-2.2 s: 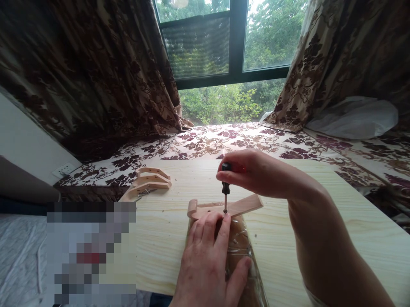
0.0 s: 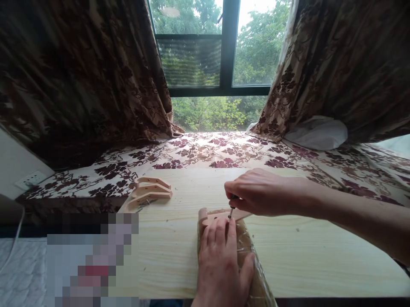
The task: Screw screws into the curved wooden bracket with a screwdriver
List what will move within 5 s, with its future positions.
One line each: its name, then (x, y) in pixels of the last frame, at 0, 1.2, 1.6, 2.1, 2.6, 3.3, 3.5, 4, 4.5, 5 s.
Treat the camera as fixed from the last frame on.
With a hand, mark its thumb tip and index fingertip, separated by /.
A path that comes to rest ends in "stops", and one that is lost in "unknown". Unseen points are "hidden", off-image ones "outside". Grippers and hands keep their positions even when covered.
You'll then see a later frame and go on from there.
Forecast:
right hand: (235, 199)/(239, 202) (236, 198)/(236, 201) (235, 189)/(239, 198) (235, 189)/(238, 197) (234, 191)/(238, 198) (238, 196)/(238, 204) (233, 192)/(236, 199) stops

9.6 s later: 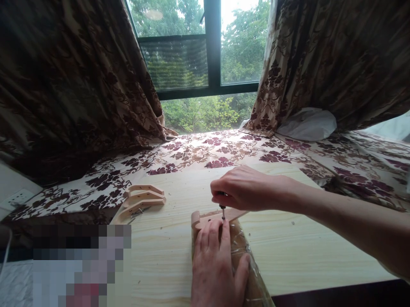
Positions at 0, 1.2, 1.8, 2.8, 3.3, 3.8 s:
right hand: (218, 198)/(226, 202) (217, 193)/(225, 197) (218, 196)/(225, 200) (225, 198)/(229, 205) (226, 200)/(231, 207) (228, 201)/(231, 208)

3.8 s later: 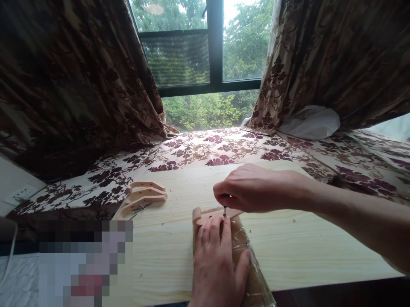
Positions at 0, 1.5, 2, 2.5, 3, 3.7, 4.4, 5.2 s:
right hand: (229, 197)/(232, 204) (227, 199)/(232, 204) (222, 193)/(229, 197) (220, 192)/(229, 196) (220, 190)/(230, 196) (226, 200)/(231, 205) (225, 195)/(230, 202) (223, 193)/(231, 197)

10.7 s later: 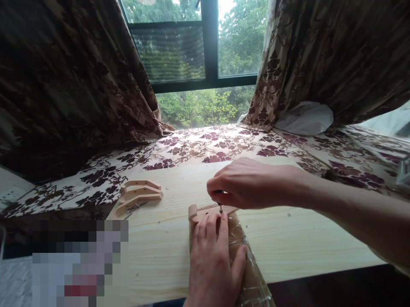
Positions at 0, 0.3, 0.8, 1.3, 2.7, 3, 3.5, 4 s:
right hand: (221, 195)/(228, 200) (215, 188)/(225, 192) (217, 187)/(226, 194) (216, 186)/(225, 192) (226, 192)/(232, 200) (222, 186)/(228, 194) stops

